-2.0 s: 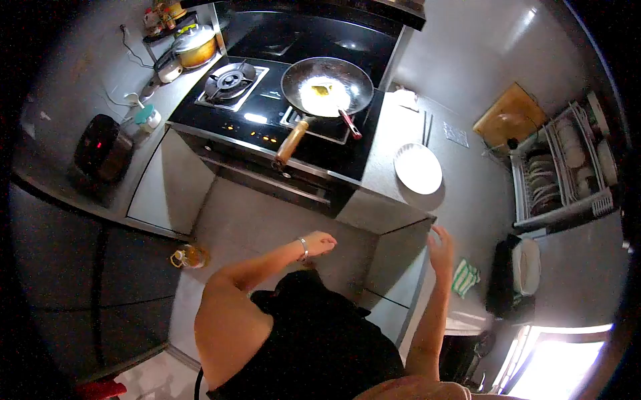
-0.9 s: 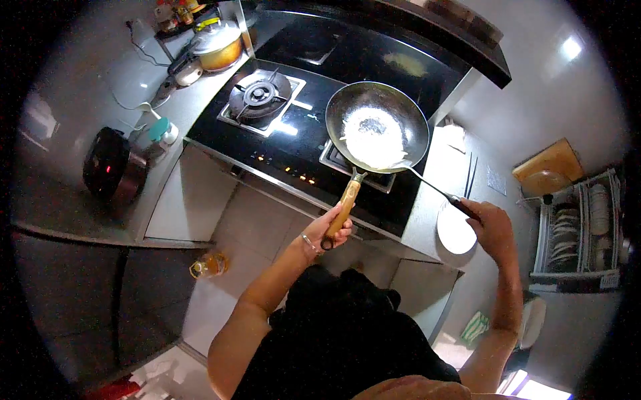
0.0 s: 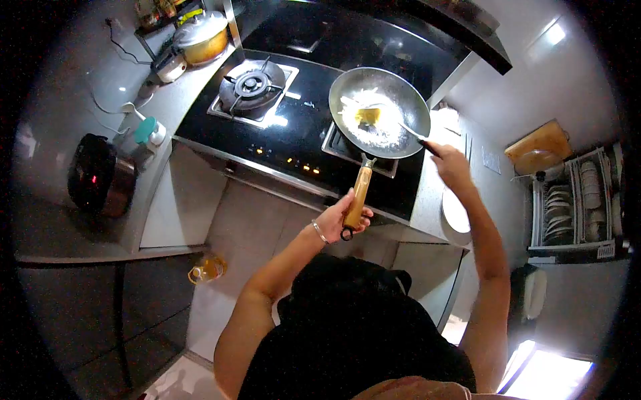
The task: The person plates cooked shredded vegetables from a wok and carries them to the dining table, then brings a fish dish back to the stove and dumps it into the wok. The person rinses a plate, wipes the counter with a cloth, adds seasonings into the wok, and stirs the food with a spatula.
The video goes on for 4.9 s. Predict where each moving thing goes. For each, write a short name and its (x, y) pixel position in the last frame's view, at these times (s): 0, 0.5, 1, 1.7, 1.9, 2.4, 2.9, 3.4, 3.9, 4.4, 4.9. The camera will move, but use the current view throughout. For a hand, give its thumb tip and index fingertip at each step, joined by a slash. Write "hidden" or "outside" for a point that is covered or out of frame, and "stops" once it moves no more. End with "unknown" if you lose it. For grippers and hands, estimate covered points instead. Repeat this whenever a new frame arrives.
black wok with wooden handle: (379, 113) (378, 115) (378, 115) (389, 118) (414, 128) (458, 146) (475, 164) (476, 169) (480, 180) (482, 184) (481, 188)
metal spatula with red handle: (407, 128) (430, 151) (424, 139) (430, 152) (449, 136) (495, 179) (499, 215) (483, 231) (494, 224) (499, 227) (494, 232)
shredded yellow vegetables: (368, 116) (368, 122) (372, 120) (387, 137) (411, 139) (448, 170) (456, 187) (453, 201) (455, 207) (462, 218) (455, 214)
left hand: (350, 190)/(365, 211) (328, 203)/(328, 200) (331, 204)/(353, 220) (368, 199)/(359, 195) (379, 211)/(371, 205) (409, 216)/(405, 206) (419, 217)/(419, 208) (413, 204)/(414, 193) (416, 207)/(417, 198) (418, 202)/(420, 196) (414, 201)/(418, 193)
right hand: (433, 157)/(428, 140) (472, 190)/(467, 170) (456, 165)/(453, 153) (466, 182)/(458, 169) (476, 180)/(476, 162) (505, 224)/(510, 210) (504, 260)/(510, 248) (490, 272)/(494, 261) (503, 263)/(507, 250) (518, 265)/(519, 252) (513, 265)/(513, 253)

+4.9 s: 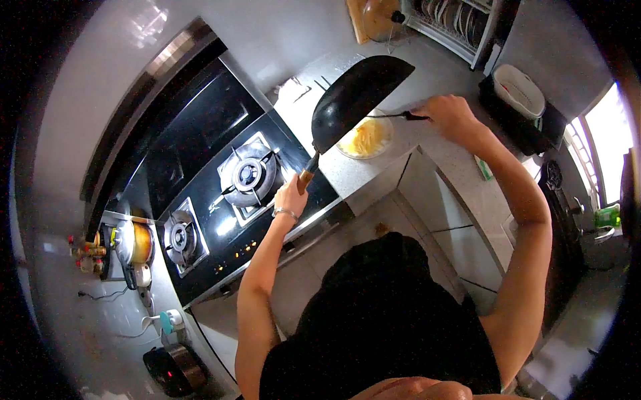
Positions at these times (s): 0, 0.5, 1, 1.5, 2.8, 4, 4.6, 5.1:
black wok with wooden handle: (353, 96) (325, 96) (312, 103) (239, 172) (236, 165) hidden hidden hidden
metal spatula with red handle: (389, 116) (392, 122) (405, 120) (278, 175) (251, 188) hidden hidden hidden
white fluted shallow bowl: (365, 134) (365, 134) (365, 134) (365, 134) (362, 134) outside outside hidden
shredded yellow vegetables: (366, 137) (366, 137) (366, 137) (366, 137) (361, 137) outside outside hidden
left hand: (302, 188)/(297, 181) (293, 196)/(286, 191) (305, 209)/(297, 205) (267, 246)/(264, 249) (296, 310)/(304, 304) outside outside unknown
right hand: (429, 119)/(416, 110) (440, 131)/(421, 122) (461, 138)/(450, 122) (292, 198)/(292, 197) (381, 148)/(376, 139) outside outside outside

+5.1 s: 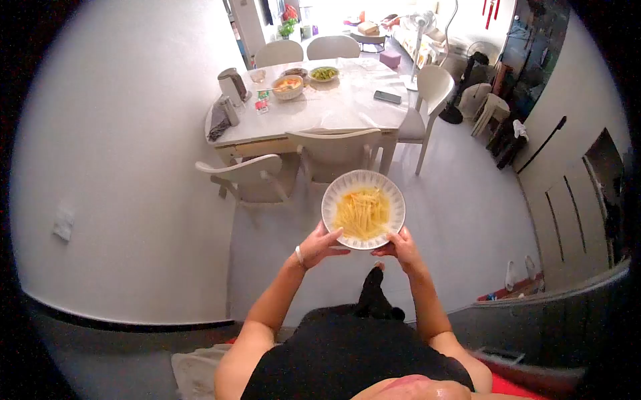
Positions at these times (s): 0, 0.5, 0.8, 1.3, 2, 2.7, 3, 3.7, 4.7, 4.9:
white fluted shallow bowl: (364, 209) (364, 107) (338, 88) (323, 86) (321, 86) (320, 87) (320, 87) (320, 87) (320, 87) hidden
shredded yellow vegetables: (363, 213) (364, 110) (338, 90) (323, 88) (322, 88) (321, 89) (321, 89) (321, 89) (321, 89) hidden
white fluted fish plate: (293, 74) (293, 74) (293, 74) (293, 74) (293, 74) (293, 74) (292, 73) (301, 44) (350, 108) (356, 106)
cooked fish with peppers: (293, 73) (293, 73) (293, 73) (293, 73) (293, 73) (293, 73) (292, 72) (301, 43) (352, 106) (357, 104)
left hand: (340, 230)/(338, 214) (357, 120)/(349, 115) (340, 97)/(332, 95) (329, 93)/(320, 95) (327, 90)/(319, 94) (329, 94)/(324, 102) (340, 103)/(339, 108) (344, 83)/(343, 86) (380, 100)/(365, 116) (386, 98)/(372, 114)
right hand: (389, 233)/(386, 223) (395, 112)/(389, 115) (410, 94)/(406, 98) (361, 68)/(359, 71) (338, 65)/(335, 65) (319, 51)/(317, 51) (300, 66)/(299, 69) (312, 39)/(309, 41) (338, 77)/(333, 83) (336, 68)/(332, 73)

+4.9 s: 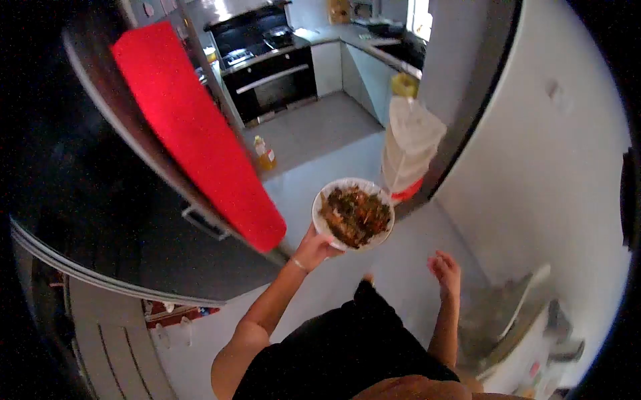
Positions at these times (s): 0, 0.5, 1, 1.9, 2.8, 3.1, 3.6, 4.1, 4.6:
metal spatula with red handle: hidden hidden (301, 53) (301, 53) (304, 49) (308, 43) stops
white fluted fish plate: (354, 214) (338, 200) (332, 162) (281, 89) (283, 55) (286, 54) stops
cooked fish with peppers: (354, 215) (339, 200) (331, 162) (279, 96) (282, 59) (285, 58) (290, 60) (299, 56) (303, 51)
left hand: (332, 238)/(330, 214) (330, 222)/(322, 207) (332, 176)/(328, 168) (283, 93)/(277, 94) (282, 55)/(281, 55) (283, 54)/(283, 54) (286, 51)/(288, 53) (287, 50)/(287, 52) (287, 48)/(285, 48)
right hand: (439, 260)/(438, 254) (393, 223)/(390, 218) (376, 173)/(374, 173) (306, 90)/(308, 91) (312, 51)/(310, 55) (319, 48)/(319, 50) (324, 42)/(321, 39) stops

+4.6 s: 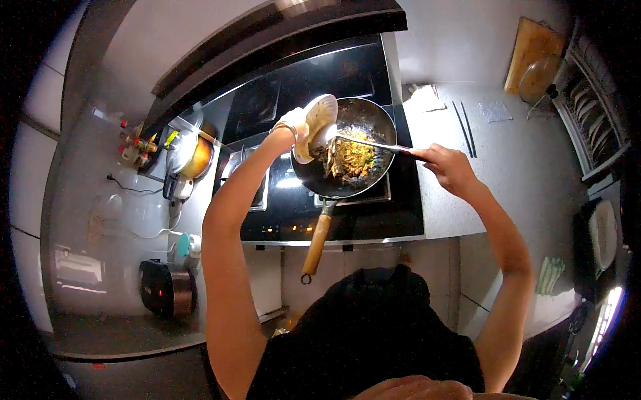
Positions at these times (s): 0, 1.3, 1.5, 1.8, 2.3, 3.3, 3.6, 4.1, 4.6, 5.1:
metal spatula with red handle: (373, 144) (389, 161) stops
white fluted fish plate: (317, 126) (293, 149) (328, 159) (471, 247) (532, 385) (532, 396) (535, 392) (539, 386) (558, 350) (436, 208)
left hand: (303, 126)/(301, 121) (266, 165)/(281, 161) (293, 170)/(311, 168) (439, 238)/(452, 231) (540, 372)/(541, 365) (542, 383)/(542, 378) (543, 380)/(543, 374) (545, 374)/(545, 367) (555, 342)/(554, 331) (383, 209)/(397, 188)
right hand: (428, 164)/(415, 151) (479, 237)/(480, 226) (488, 290)/(490, 282) (502, 354)/(506, 349) (548, 391)/(553, 391) (551, 386)/(552, 383) (550, 385)/(552, 382) (558, 383)/(561, 381) (548, 376)/(552, 370) (525, 303)/(526, 295)

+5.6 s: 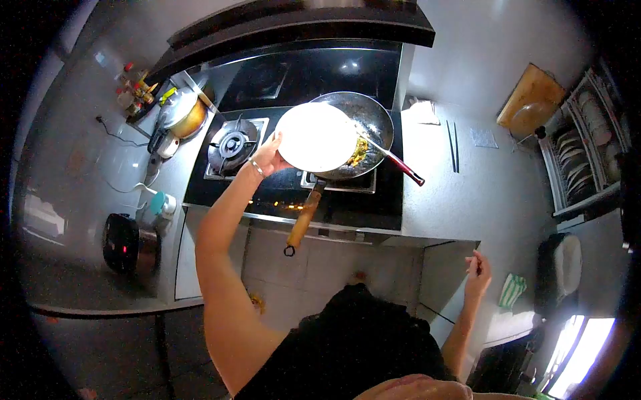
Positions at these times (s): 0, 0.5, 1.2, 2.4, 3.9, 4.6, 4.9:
white fluted fish plate: (316, 137) (300, 133) (351, 94) (311, 108) (505, 263) (510, 234) (508, 233)
green and white striped cloth: (512, 290) (512, 290) (512, 290) (512, 290) (533, 284) (511, 322) (496, 359)
left hand: (282, 130)/(292, 130) (275, 119)/(281, 117) (334, 88)/(351, 76) (288, 113)/(293, 111) (493, 266)/(489, 259) (498, 234)/(500, 242) (501, 225)/(499, 221)
right hand: (476, 258)/(475, 252) (481, 255)/(480, 249) (481, 278)/(482, 272) (490, 290)/(496, 286) (539, 289)/(536, 275) (523, 331)/(519, 316) (504, 371)/(508, 359)

